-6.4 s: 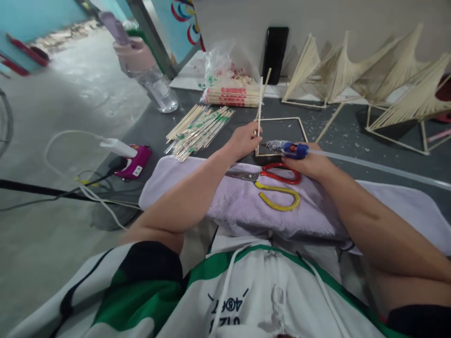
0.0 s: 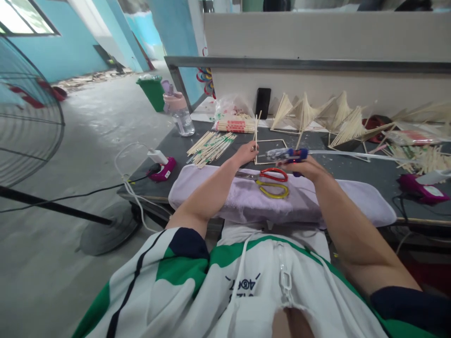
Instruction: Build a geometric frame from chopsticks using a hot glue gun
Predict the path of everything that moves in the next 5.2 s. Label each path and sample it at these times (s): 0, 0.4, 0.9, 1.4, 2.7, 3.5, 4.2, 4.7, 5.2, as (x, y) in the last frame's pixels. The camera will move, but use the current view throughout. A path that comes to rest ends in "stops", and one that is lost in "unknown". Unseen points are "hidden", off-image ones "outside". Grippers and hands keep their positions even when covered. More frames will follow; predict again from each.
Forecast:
blue hot glue gun: (292, 155) (297, 152) (284, 159) stops

